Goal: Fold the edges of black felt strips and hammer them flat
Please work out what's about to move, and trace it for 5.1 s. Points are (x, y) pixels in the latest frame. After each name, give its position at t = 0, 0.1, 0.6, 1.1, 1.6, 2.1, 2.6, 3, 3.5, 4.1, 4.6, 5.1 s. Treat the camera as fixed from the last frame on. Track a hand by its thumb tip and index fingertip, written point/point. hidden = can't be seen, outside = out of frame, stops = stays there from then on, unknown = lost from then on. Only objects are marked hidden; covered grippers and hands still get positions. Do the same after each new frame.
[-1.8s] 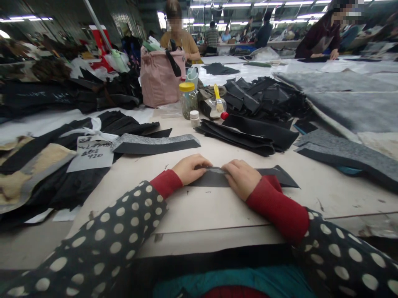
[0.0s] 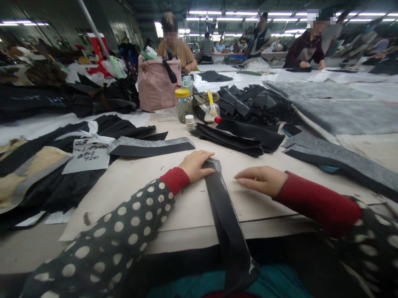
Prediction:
black felt strip with folded edges: (226, 219) (227, 218) (233, 208) (232, 210) (232, 210) (227, 209) (226, 211) (224, 213) (221, 214) (259, 189) (253, 174) (250, 171)
left hand: (214, 170)/(214, 154) (214, 170)/(213, 154) (207, 165)/(208, 158) (202, 161)/(206, 159) (199, 161)/(205, 162) (196, 155)/(204, 155) (206, 163)/(212, 159) (206, 163)/(213, 164) (210, 166)/(212, 167) (208, 167)/(202, 168) (208, 166)/(205, 163) (205, 165)/(201, 169)
right hand: (238, 182)/(233, 184) (227, 168)/(225, 166) (215, 165)/(213, 162) (214, 161)/(207, 159) (214, 163)/(207, 163) (212, 165)/(207, 165) (222, 159)/(215, 158) (222, 162)/(215, 164) (223, 163)/(215, 164) (272, 148)/(262, 143) (223, 166)/(220, 168) (217, 170)/(218, 173)

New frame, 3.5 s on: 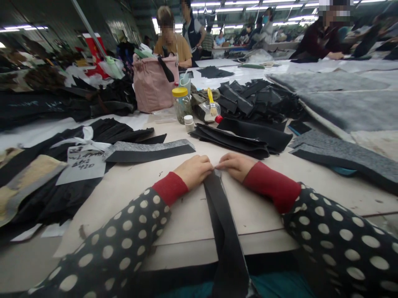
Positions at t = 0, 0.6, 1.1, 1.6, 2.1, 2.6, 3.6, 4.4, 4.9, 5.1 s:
black felt strip with folded edges: (224, 223) (265, 197) (259, 180) (255, 177) (254, 169) (255, 170) (252, 171) (235, 176) (245, 178) (246, 179)
left hand: (212, 171)/(213, 172) (209, 173)/(203, 173) (209, 171)/(206, 168) (206, 171)/(202, 175) (206, 170)/(211, 167) (207, 173)/(209, 170) (203, 176)/(205, 179) (207, 172)/(218, 170) (249, 185)/(244, 174) (248, 186)/(242, 178)
right hand: (226, 167)/(217, 168) (280, 154)/(268, 146) (225, 172)/(222, 173) (219, 176)/(220, 179) (213, 179)/(219, 172) (218, 172)/(213, 170) (217, 175)/(216, 179) (259, 178)/(246, 167) (255, 178)/(245, 172) (252, 179)/(245, 174)

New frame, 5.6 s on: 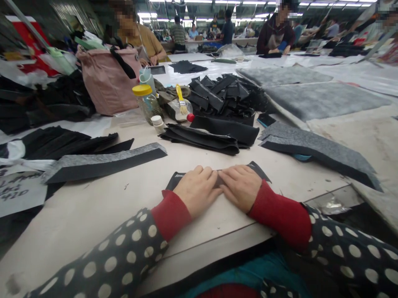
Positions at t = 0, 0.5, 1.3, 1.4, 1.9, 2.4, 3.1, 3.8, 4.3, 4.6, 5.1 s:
black felt strip with folded edges: (219, 178) (221, 178) (230, 177) (231, 177) (224, 177) (211, 180) (212, 177) (181, 186) (202, 179) (208, 181) (210, 172)
left hand: (224, 190)/(217, 178) (212, 191)/(207, 178) (222, 180)/(218, 179) (225, 180)/(224, 179) (218, 182)/(220, 179) (194, 186)/(194, 184) (223, 166)/(223, 171) (212, 171)/(212, 175) (205, 169)/(205, 173) (210, 170)/(209, 175) (201, 166)/(199, 169)
right hand: (221, 186)/(219, 176) (232, 188)/(236, 176) (235, 189)/(243, 177) (237, 188)/(242, 176) (219, 188)/(221, 175) (227, 186)/(228, 173) (233, 176)/(233, 172) (216, 174)/(215, 175) (224, 165)/(224, 170) (220, 168)/(219, 173) (224, 164)/(224, 165)

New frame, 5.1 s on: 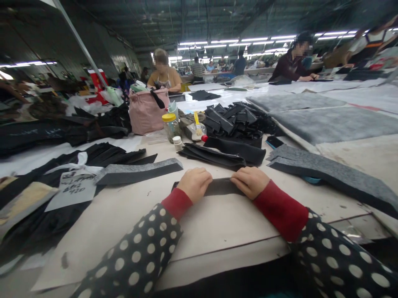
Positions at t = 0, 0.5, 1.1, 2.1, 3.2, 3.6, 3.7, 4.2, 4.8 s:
black felt strip with folded edges: (220, 186) (217, 182) (212, 150) (207, 179) (212, 198) (215, 200) (215, 201) (212, 195) (212, 190)
left hand: (211, 179)/(210, 183) (201, 173)/(200, 176) (201, 165)/(202, 163) (191, 154)/(202, 166) (202, 183)/(203, 184) (204, 184)/(204, 186) (201, 183)/(201, 185) (189, 178)/(188, 179) (179, 152)/(182, 153)
right hand: (232, 179)/(232, 181) (233, 177)/(233, 179) (224, 143)/(224, 146) (203, 171)/(197, 175) (207, 187)/(213, 193) (208, 189)/(214, 193) (208, 189)/(215, 194) (212, 191)/(222, 194) (207, 178)/(211, 182)

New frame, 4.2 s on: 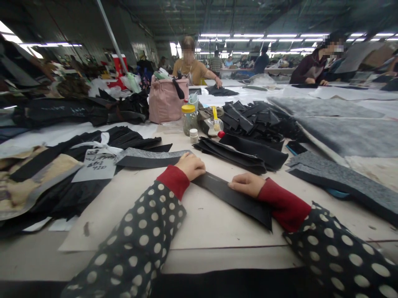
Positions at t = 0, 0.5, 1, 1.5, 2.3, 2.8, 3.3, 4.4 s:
black felt strip with folded edges: (226, 192) (230, 186) (242, 176) (242, 178) (232, 192) (240, 187) (246, 183) (244, 151)
left hand: (204, 172)/(203, 173) (200, 144)/(201, 146) (235, 160)/(231, 173) (233, 159)/(228, 178) (230, 167)/(226, 166) (230, 162)/(230, 161) (235, 176)/(231, 172) (225, 165)/(226, 166)
right hand: (228, 188)/(238, 192) (227, 174)/(228, 179) (234, 163)/(233, 173) (232, 164)/(233, 179) (227, 175)/(233, 181) (233, 167)/(229, 171) (233, 169)/(232, 175) (236, 135)/(242, 143)

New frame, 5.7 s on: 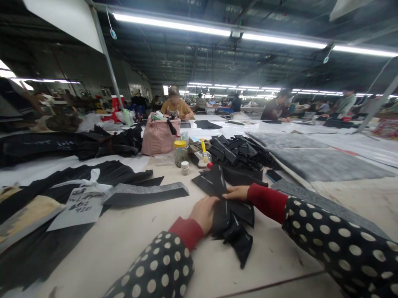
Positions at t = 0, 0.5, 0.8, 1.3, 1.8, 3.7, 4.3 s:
bunch of folded black felt strips: (228, 211) (241, 155) (230, 132) (231, 148) hidden hidden hidden
black felt strip with grey edge: (323, 206) (323, 206) (323, 206) (323, 206) (323, 206) hidden (233, 237)
left hand: (214, 211)/(220, 203) (221, 216)/(228, 203) (225, 223)/(233, 211) (224, 219)/(231, 212) (227, 221)/(234, 223) (255, 218)/(261, 216) (176, 197)/(178, 199)

